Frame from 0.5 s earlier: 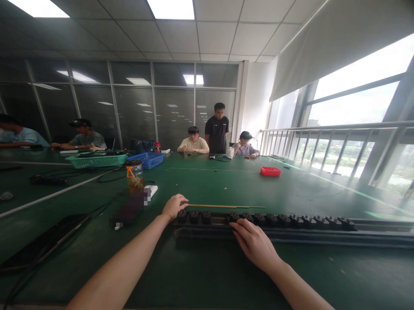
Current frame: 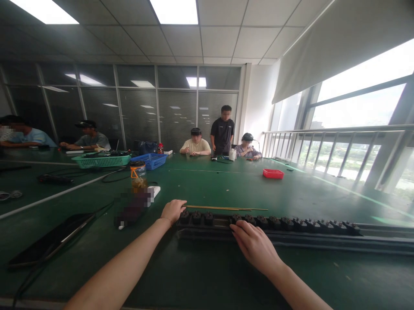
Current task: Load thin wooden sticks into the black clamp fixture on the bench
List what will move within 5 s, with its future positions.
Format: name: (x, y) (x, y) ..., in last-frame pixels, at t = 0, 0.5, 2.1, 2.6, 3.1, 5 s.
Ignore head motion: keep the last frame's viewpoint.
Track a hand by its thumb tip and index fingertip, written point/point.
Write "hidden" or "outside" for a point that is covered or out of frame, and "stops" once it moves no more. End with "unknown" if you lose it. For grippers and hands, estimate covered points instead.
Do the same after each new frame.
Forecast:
long black clamp fixture: (296, 234) (295, 236) (365, 241) (361, 239) stops
bundle of thin wooden sticks: (224, 208) (222, 209) (222, 209) (222, 209) (222, 209) (336, 223)
left hand: (185, 207)/(187, 202) (187, 207)/(189, 210) stops
right hand: (237, 234)/(230, 226) (217, 231)/(223, 232) (320, 244)/(327, 237) (321, 242)/(329, 239) (276, 202)/(279, 207) (336, 234)/(313, 221)

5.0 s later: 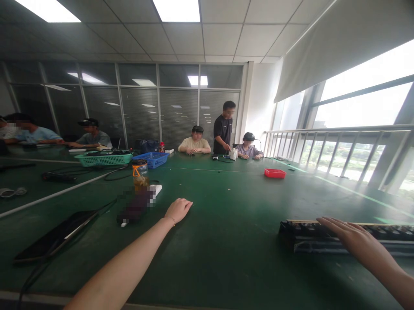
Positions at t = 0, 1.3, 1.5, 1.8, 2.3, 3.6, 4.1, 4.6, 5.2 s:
long black clamp fixture: (367, 239) (367, 239) (367, 239) (367, 239) (367, 239) (350, 234) (319, 231) (311, 232) (309, 230)
bundle of thin wooden sticks: (343, 223) (248, 212) stops
left hand: (193, 203)/(192, 208) (193, 203)/(191, 210) (193, 203)/(191, 209) (193, 203)/(191, 209) (193, 203)/(191, 209) (194, 203)/(193, 209) (197, 204)/(196, 210) (196, 199)/(196, 202) (211, 208)/(209, 208)
right hand: (343, 234)/(318, 220) (312, 231)/(303, 211) (286, 225)/(282, 213) (284, 221)/(282, 221) (297, 228)/(295, 211) (283, 234)/(288, 232) (235, 229)/(240, 228) (230, 231)/(232, 225) (232, 230)/(231, 224)

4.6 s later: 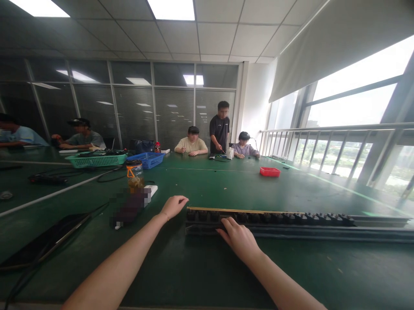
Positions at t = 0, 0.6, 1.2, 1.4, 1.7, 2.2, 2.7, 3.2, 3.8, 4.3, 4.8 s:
thin wooden stick: hidden (235, 211) (235, 210) (235, 210) (236, 210) (236, 208) (236, 193) (222, 201) stops
left hand: (189, 199)/(189, 202) (202, 207)/(200, 208) (201, 208)/(201, 208) (199, 208)/(198, 209) (199, 209)/(198, 209) (198, 206)/(198, 205) (193, 193)/(194, 194) (187, 200)/(189, 203) (191, 196)/(192, 197) (201, 210)/(199, 210) (202, 209)/(199, 209)

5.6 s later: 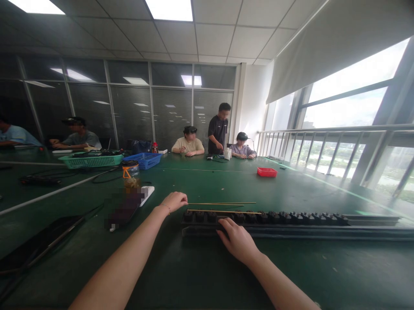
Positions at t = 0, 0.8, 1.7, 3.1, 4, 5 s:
long black clamp fixture: (290, 226) (290, 226) (290, 226) (290, 226) (309, 227) (334, 231)
thin wooden stick: (224, 212) (224, 212) (213, 198) hidden hidden hidden
left hand: (187, 203)/(186, 205) (197, 198)/(195, 200) (190, 198)/(191, 200) (184, 208)/(182, 203) stops
right hand: (220, 230)/(218, 224) (220, 230)/(218, 223) (220, 230)/(218, 223) (220, 231)/(218, 224) (240, 228)/(242, 228) (313, 210)/(312, 214)

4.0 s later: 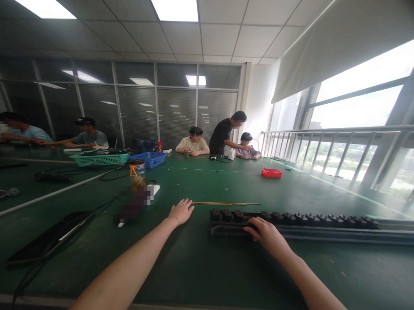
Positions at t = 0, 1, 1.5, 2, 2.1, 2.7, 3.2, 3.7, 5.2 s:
long black clamp fixture: (317, 228) (346, 233) stops
bundle of thin wooden sticks: (225, 203) (225, 203) (218, 202) (220, 205) (220, 204) (306, 202) (329, 221) (329, 220) (320, 221)
left hand: (194, 206)/(192, 201) (192, 206)/(191, 201) (178, 205)/(179, 196) (178, 204)/(180, 196) (178, 203)/(178, 195) (182, 204)/(181, 196) (184, 204)/(182, 197) (184, 205)/(184, 198) (186, 206)/(186, 204)
right hand: (246, 227)/(247, 227) (321, 211)/(320, 215) (206, 210)/(207, 204) (202, 211)/(204, 204) (205, 210)/(207, 203) (318, 207)/(297, 198) (344, 230)/(319, 218) (343, 231)/(321, 217) (328, 230)/(316, 214)

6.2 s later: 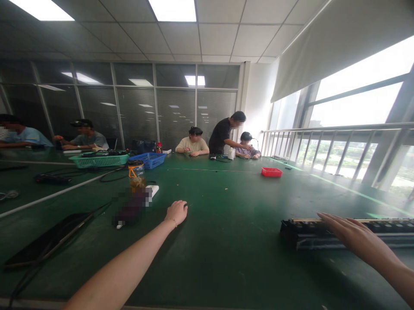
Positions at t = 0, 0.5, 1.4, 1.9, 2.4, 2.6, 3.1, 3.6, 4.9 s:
long black clamp fixture: (366, 235) (366, 235) (356, 232) (323, 226) (303, 226) stops
thin wooden stick: hidden hidden hidden hidden hidden hidden (239, 209) (239, 208) (227, 204)
left hand: (187, 207)/(187, 204) (187, 207)/(187, 204) (187, 207)/(187, 203) (190, 207)/(190, 203) (191, 201)/(191, 200) (201, 197)/(199, 201) (206, 207)/(202, 209) (206, 206)/(202, 207) (191, 202)/(193, 205)

